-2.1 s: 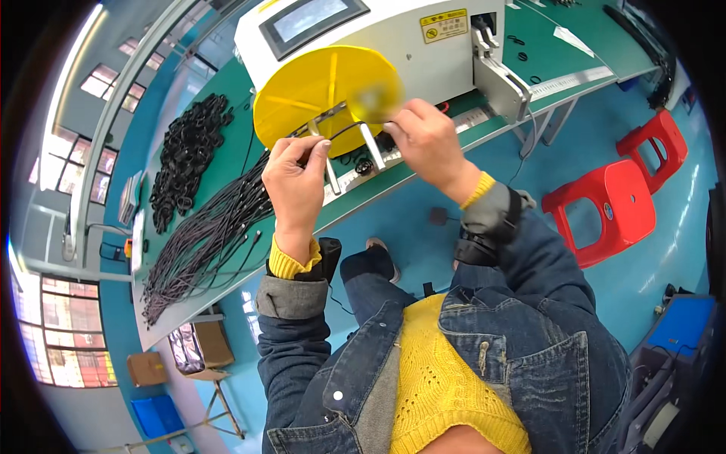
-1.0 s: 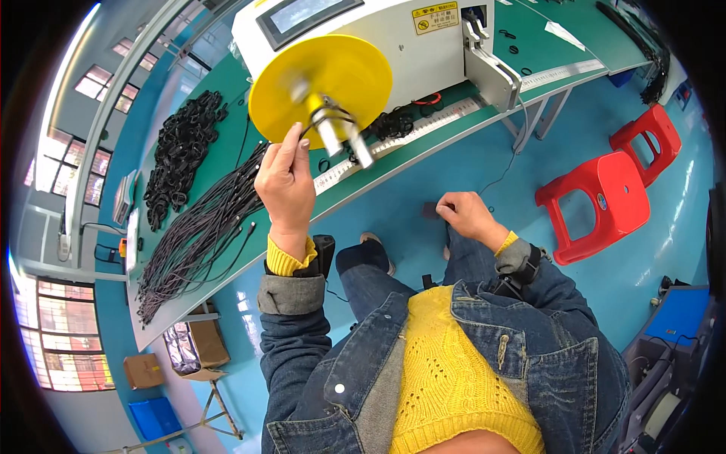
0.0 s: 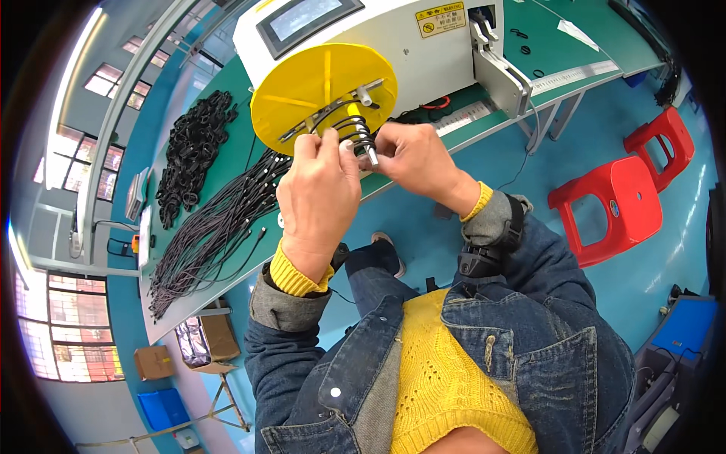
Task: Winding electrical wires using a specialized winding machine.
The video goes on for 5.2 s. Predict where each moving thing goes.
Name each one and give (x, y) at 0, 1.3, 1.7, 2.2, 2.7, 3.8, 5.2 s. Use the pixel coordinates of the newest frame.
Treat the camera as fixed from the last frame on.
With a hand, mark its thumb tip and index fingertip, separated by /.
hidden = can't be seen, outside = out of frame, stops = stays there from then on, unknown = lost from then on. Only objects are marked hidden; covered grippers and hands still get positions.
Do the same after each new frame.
black cable: (349, 131) (401, 204) (406, 241) (410, 253) (406, 245) (390, 202) (349, 190)
small black rubber band: hidden hidden hidden hidden hidden (425, 163) (369, 184)
left hand: (343, 150)/(323, 120) (399, 215)/(384, 217) (399, 207)/(425, 229) (431, 255)/(423, 264) (421, 253)/(422, 261) (408, 200)/(413, 197) (368, 187)/(369, 190)
right hand: (365, 163)/(380, 142) (405, 205)/(406, 185) (406, 222)/(411, 211) (417, 245)/(416, 233) (412, 239)/(408, 233) (434, 160)/(431, 169) (375, 185)/(379, 184)

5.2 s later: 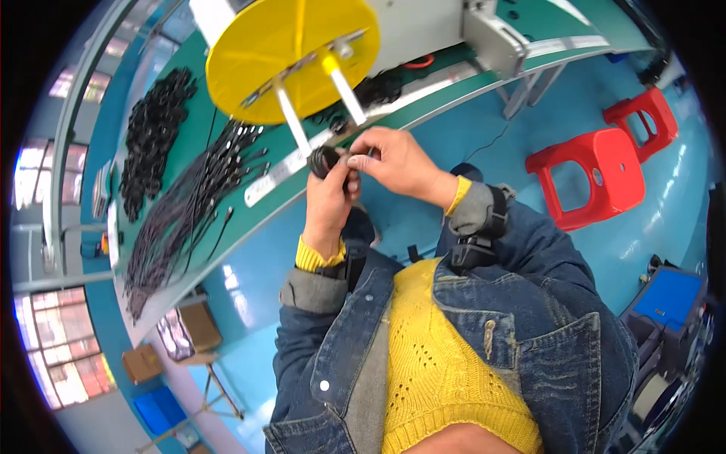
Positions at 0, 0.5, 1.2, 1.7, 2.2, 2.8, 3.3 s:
black cable: (324, 163) (383, 166) (394, 199) (383, 200) (387, 197) (329, 234) hidden
small black rubber band: (347, 155) (414, 186) (400, 220) hidden hidden hidden hidden
left hand: (346, 158)/(347, 162) (406, 166)/(402, 175) (413, 200)/(406, 194) (406, 218)/(404, 198) (398, 204)/(404, 199) (289, 207)/(317, 225) (119, 273)/(87, 207)
right hand: (355, 156)/(358, 154) (422, 189)/(409, 182) (403, 217)/(382, 184) (401, 196)/(411, 187) (374, 194)/(395, 181) (393, 259)/(391, 254) (412, 441)/outside

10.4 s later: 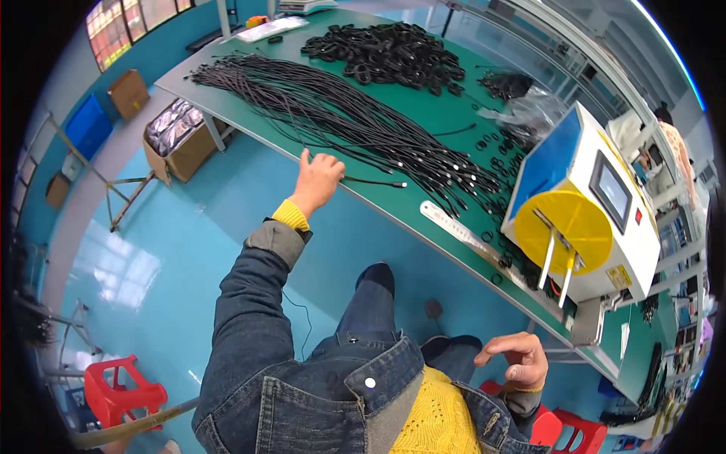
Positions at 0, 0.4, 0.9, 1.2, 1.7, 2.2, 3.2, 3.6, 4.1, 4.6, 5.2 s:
black cable: (312, 168) (401, 260) (492, 284) (515, 233) (512, 220) (500, 226) (551, 267) (550, 262) (548, 273) (549, 281) (516, 317)
left hand: (334, 171)/(340, 163) (421, 272)/(423, 271) (533, 327)/(539, 319) (548, 256)/(551, 250) (541, 230)/(542, 225) (529, 235)/(530, 230) (533, 271)/(551, 253) (548, 275)/(559, 245) (550, 273)/(559, 241) (545, 286)/(544, 274) (513, 327)/(508, 318)
right hand: (506, 379)/(491, 356) (498, 308)/(511, 289) (557, 345)/(568, 338) (561, 279)/(566, 278) (549, 280)/(549, 281) (492, 342)/(491, 342) (530, 312)/(534, 307) (534, 282)/(548, 276) (537, 278)/(570, 255) (543, 282)/(560, 276) (510, 312)/(520, 310)

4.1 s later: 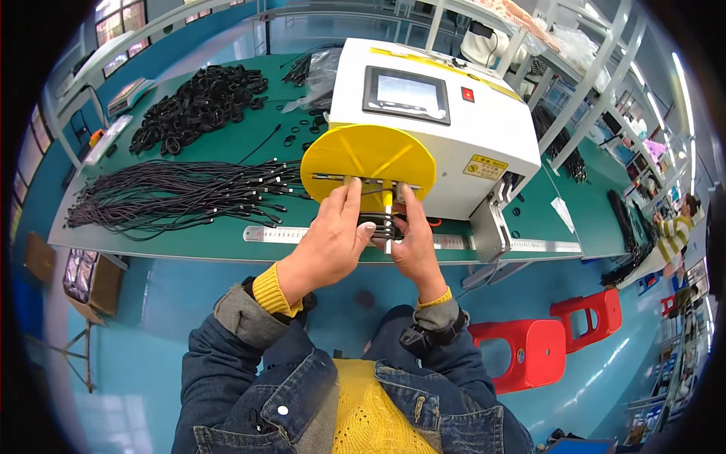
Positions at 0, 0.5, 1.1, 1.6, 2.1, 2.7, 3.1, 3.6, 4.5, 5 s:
black cable: (378, 225) (381, 232) (374, 286) (353, 310) (345, 327) (337, 320) (325, 299) (314, 286) (336, 307) (329, 301)
left hand: (369, 226)/(358, 189) (376, 241)/(367, 231) (372, 299)/(359, 295) (358, 281)/(370, 305) (367, 321)/(353, 336) (351, 328)/(345, 335) (336, 315)/(335, 316) (332, 298)/(331, 292) (343, 317)/(334, 306) (343, 317)/(339, 286)
right hand: (378, 234)/(402, 189) (379, 236)/(397, 218) (369, 284)/(379, 276) (362, 293)/(363, 287) (353, 311)/(359, 302) (349, 313)/(343, 305) (342, 301)/(333, 284) (338, 290)/(338, 294) (340, 316)/(342, 290) (348, 301)/(345, 292)

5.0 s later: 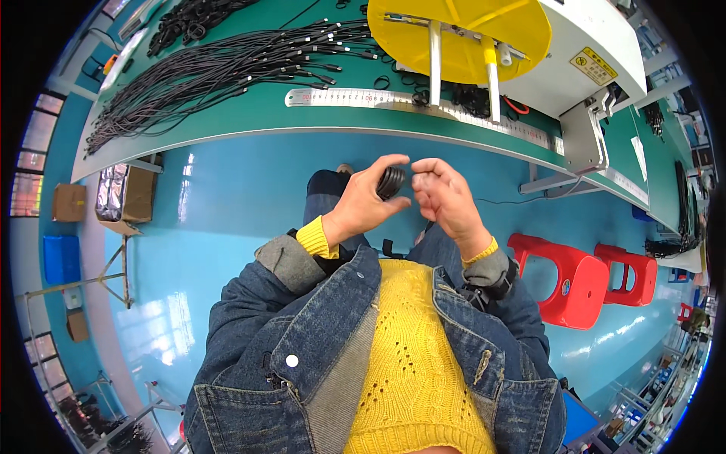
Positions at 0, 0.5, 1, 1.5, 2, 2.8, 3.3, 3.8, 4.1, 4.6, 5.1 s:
black cable: (390, 183) (384, 231) hidden hidden hidden hidden hidden hidden hidden hidden hidden
black cable: hidden hidden (219, 100) (295, 120) (402, 110) (366, 54) (412, 52) (461, 71) (476, 68) (464, 74) (472, 98)
left hand: (405, 203)/(404, 165) (389, 234)/(379, 225) (228, 78)/(221, 77) (302, 109)/(309, 98) (409, 111)/(421, 97) (410, 47)/(411, 41) (413, 60)/(417, 41) (415, 93)/(424, 65) (472, 94)/(485, 64) (454, 91)/(447, 33) (464, 105)/(458, 81)
right hand: (416, 184)/(412, 173) (376, 214)/(387, 214) (398, 224)/(400, 226) (438, 188)/(434, 172) (523, 175)/(533, 156) (478, 154)/(484, 155) (450, 199)/(453, 200) (459, 180)/(466, 176) (464, 117)/(482, 111) (453, 106)/(507, 59) (457, 108)/(498, 81)

